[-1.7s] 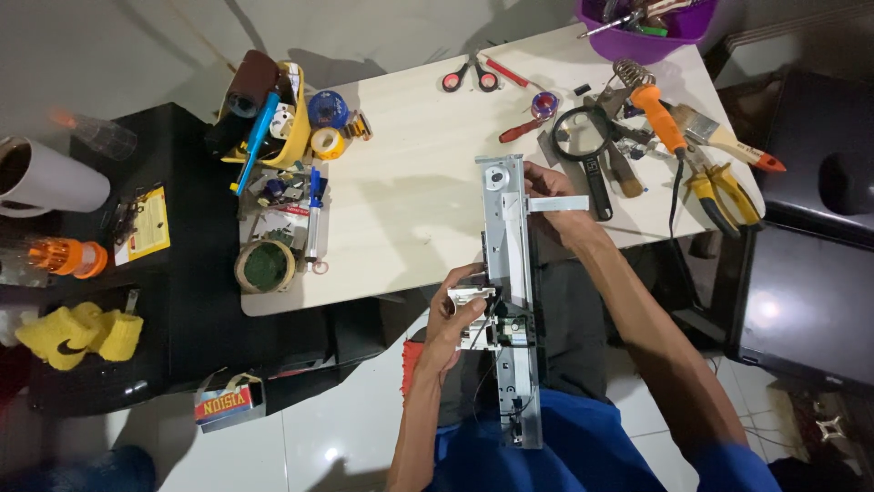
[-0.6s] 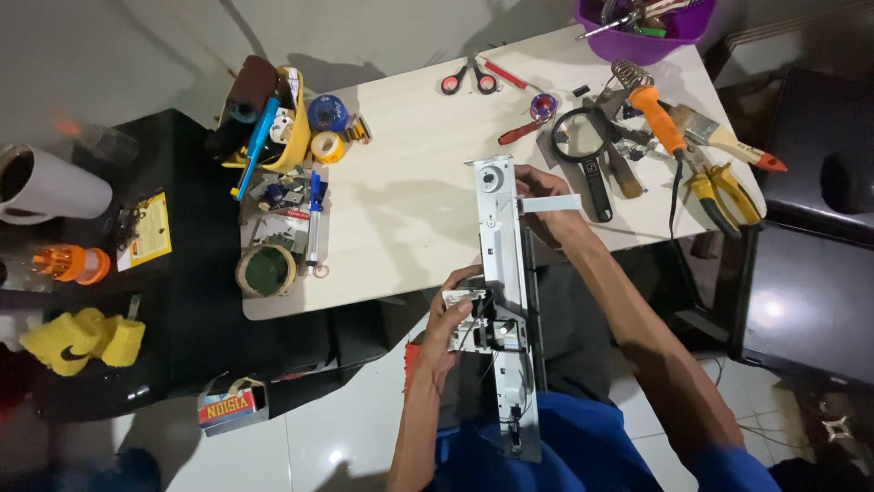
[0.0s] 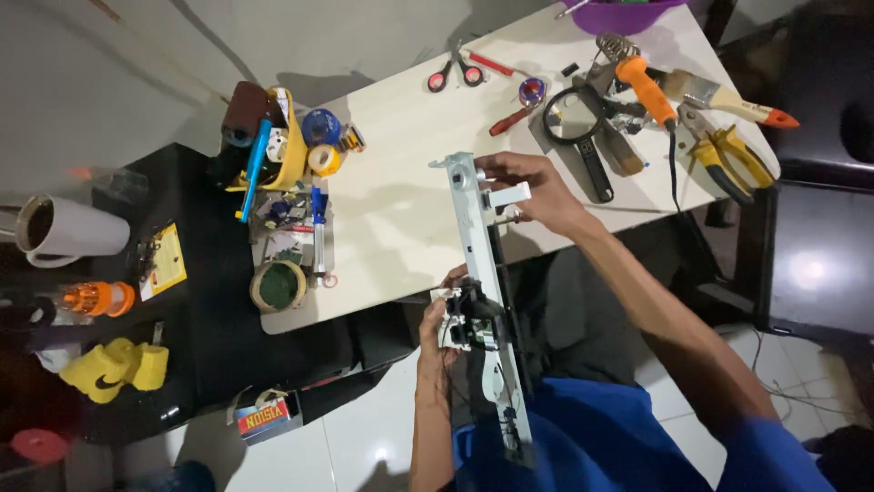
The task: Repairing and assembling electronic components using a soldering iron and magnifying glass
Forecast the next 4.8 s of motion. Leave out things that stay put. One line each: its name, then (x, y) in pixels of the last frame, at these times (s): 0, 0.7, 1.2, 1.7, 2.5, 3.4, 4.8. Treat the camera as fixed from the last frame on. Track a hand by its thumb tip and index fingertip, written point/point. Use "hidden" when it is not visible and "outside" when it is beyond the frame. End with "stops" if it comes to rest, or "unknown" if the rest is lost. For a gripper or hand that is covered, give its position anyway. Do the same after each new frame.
long metal printer mechanism with circuit board: (489, 303) (479, 303) (481, 289) (459, 261) (439, 213) (431, 217) (427, 225)
left hand: (438, 301)/(461, 267) (432, 297)/(449, 269) (445, 281)/(441, 264) (429, 232)/(428, 226) (417, 189)/(423, 181) (411, 196)/(405, 182) (406, 203)/(407, 191)
right hand: (479, 182)/(473, 163) (482, 186)/(465, 165) (449, 201)/(434, 174) (463, 160)/(450, 147) (502, 145)/(504, 138) (503, 160)/(498, 153) (499, 165)/(498, 159)

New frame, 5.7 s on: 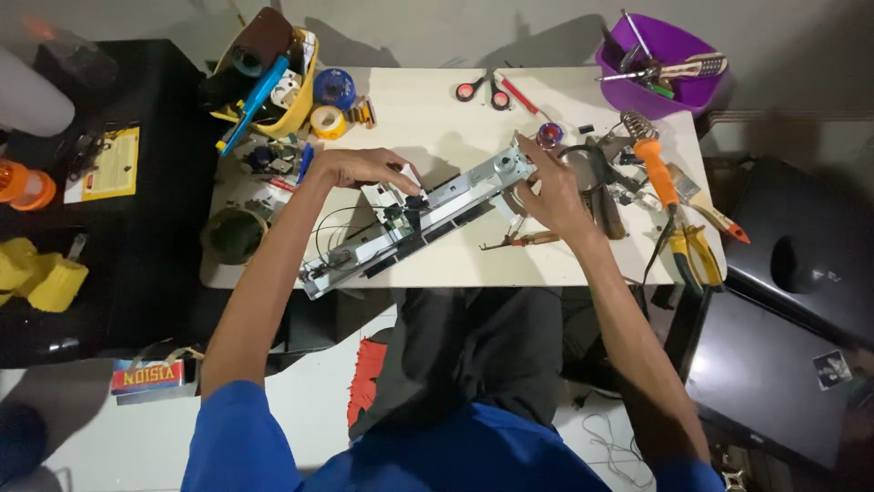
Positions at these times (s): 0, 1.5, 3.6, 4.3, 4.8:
small screwdriver with amber handle: (527, 241) (527, 242) (560, 326) (560, 331) (562, 338)
left hand: (420, 195)/(415, 175) (496, 250)/(496, 234) unknown
right hand: (523, 182)/(516, 136) (517, 245)/(517, 237) (550, 322)/(537, 320) (554, 326)/(551, 319) (551, 336)/(547, 328)

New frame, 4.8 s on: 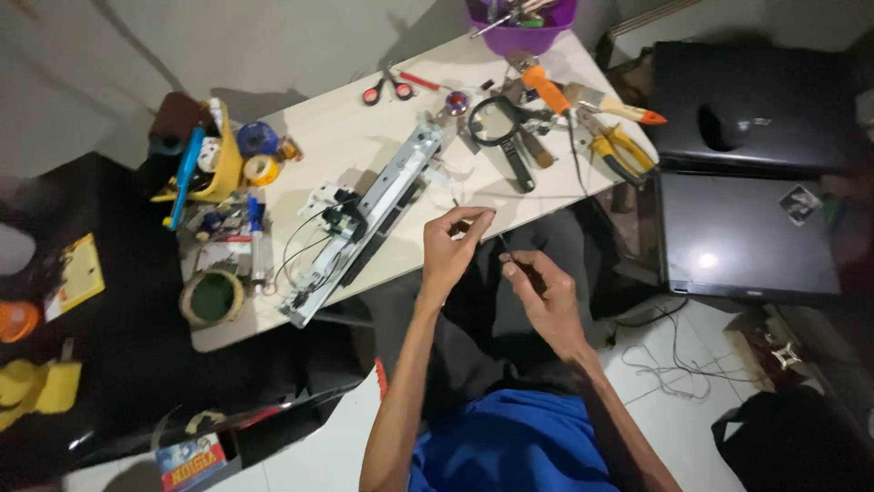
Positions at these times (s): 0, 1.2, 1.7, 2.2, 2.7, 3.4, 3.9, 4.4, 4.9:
small screwdriver with amber handle: (513, 260) (500, 212) (470, 212) (472, 213) (500, 210) (514, 212) (506, 203) stops
left hand: (492, 215)/(494, 211) (491, 205)/(494, 203) (466, 214)/(470, 214) (462, 221)/(462, 219) (495, 210)/(499, 214) (490, 204)/(495, 204) (496, 198)/(498, 198) (492, 206)/(496, 205) (493, 207)/(502, 209)
right hand: (510, 265)/(506, 261) (504, 215)/(499, 200) (470, 215)/(469, 207) (468, 216)/(465, 209) (498, 209)/(495, 203) (511, 195)/(492, 190) (507, 204)/(497, 191) (497, 202)/(492, 179) (501, 198)/(492, 197)

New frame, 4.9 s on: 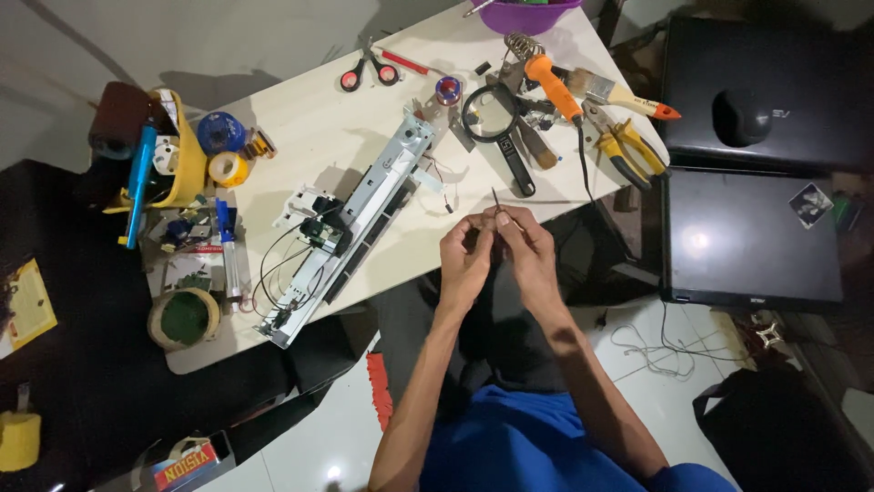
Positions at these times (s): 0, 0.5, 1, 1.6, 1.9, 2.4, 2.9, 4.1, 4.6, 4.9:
small screwdriver with amber handle: (500, 219) (523, 160) hidden hidden hidden (626, 134) (576, 34) (655, 209) (703, 196) (722, 191)
black magnifying glass: (498, 130) (497, 132) (503, 146) (505, 188) stops
left hand: (490, 223)/(499, 224) (475, 216)/(481, 222) (481, 212)/(481, 219) (487, 178)/(486, 172) (493, 176)/(491, 176) (500, 185)/(497, 170) (499, 196)/(500, 185) (529, 190)/(535, 180) (576, 177)/(577, 186) (576, 191)/(575, 195)
right hand: (500, 215)/(489, 213) (503, 172)/(525, 181) (515, 186)/(531, 189) (516, 226)/(536, 224) (511, 219)/(538, 226) (599, 142)/(609, 161) (530, 62)/(556, 56) (589, 210)/(592, 197) (619, 207)/(616, 188) (714, 204)/(710, 189)

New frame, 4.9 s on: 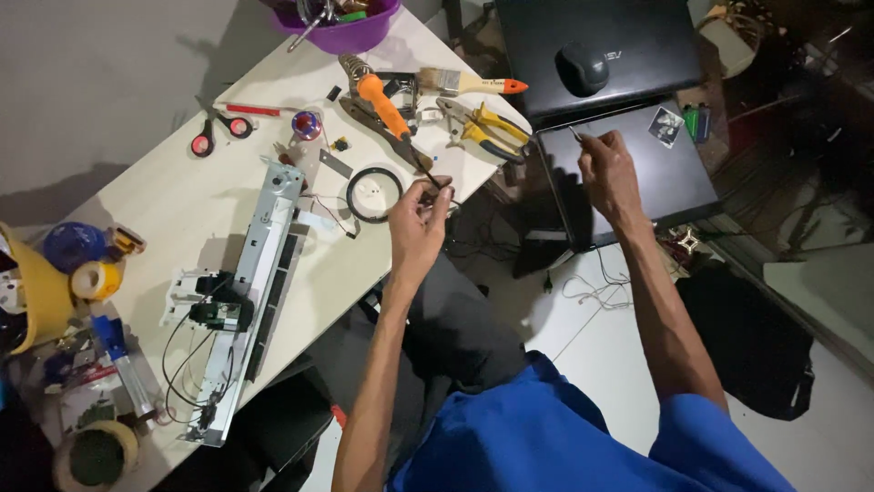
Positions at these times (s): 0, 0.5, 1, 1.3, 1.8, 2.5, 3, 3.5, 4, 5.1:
small screwdriver with amber handle: (582, 142) (582, 155) (596, 176) stops
orange soldering iron with black cord: (384, 105) (382, 102) (380, 99) (361, 102) (364, 120) (387, 122) (379, 126) (382, 130) (415, 150) (315, 136)
left hand: (446, 188)/(449, 191) (460, 185)/(469, 183) (462, 181)/(459, 183) (469, 158)/(461, 117) (506, 186)/(477, 125) (465, 117)/(470, 139) (476, 122)/(466, 100) (483, 138)/(487, 100) (523, 209)/(525, 168) (345, 166)/(331, 119)
right hand: (583, 154)/(576, 141) (577, 164)/(578, 147) (513, 217)/(517, 198) (535, 187)/(534, 166) (538, 120)/(539, 109) (468, 167)/(456, 152) (430, 157)/(420, 125) (378, 140)/(386, 104) (423, 164)/(402, 129) (488, 251)/(478, 248)

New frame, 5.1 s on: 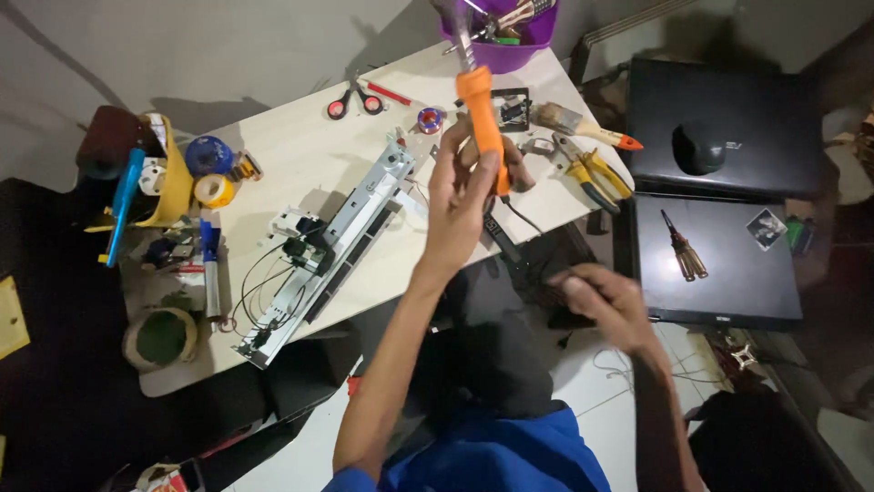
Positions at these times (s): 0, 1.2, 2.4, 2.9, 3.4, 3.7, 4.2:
orange soldering iron with black cord: (483, 126) (587, 241) (461, 170) (500, 219) (514, 268) (519, 228) (510, 230)
left hand: (494, 158)/(492, 117) (592, 260)/(586, 242) (466, 193)/(452, 187) (490, 226)/(490, 217) (519, 275)/(506, 254) (503, 238)/(494, 229) (497, 241)/(494, 223)
right hand: (568, 281)/(557, 275) (630, 265)/(621, 238) (533, 267)/(524, 254) (555, 227)/(553, 222) (554, 185)/(553, 180) (572, 205)/(555, 190) (570, 224)/(559, 214)

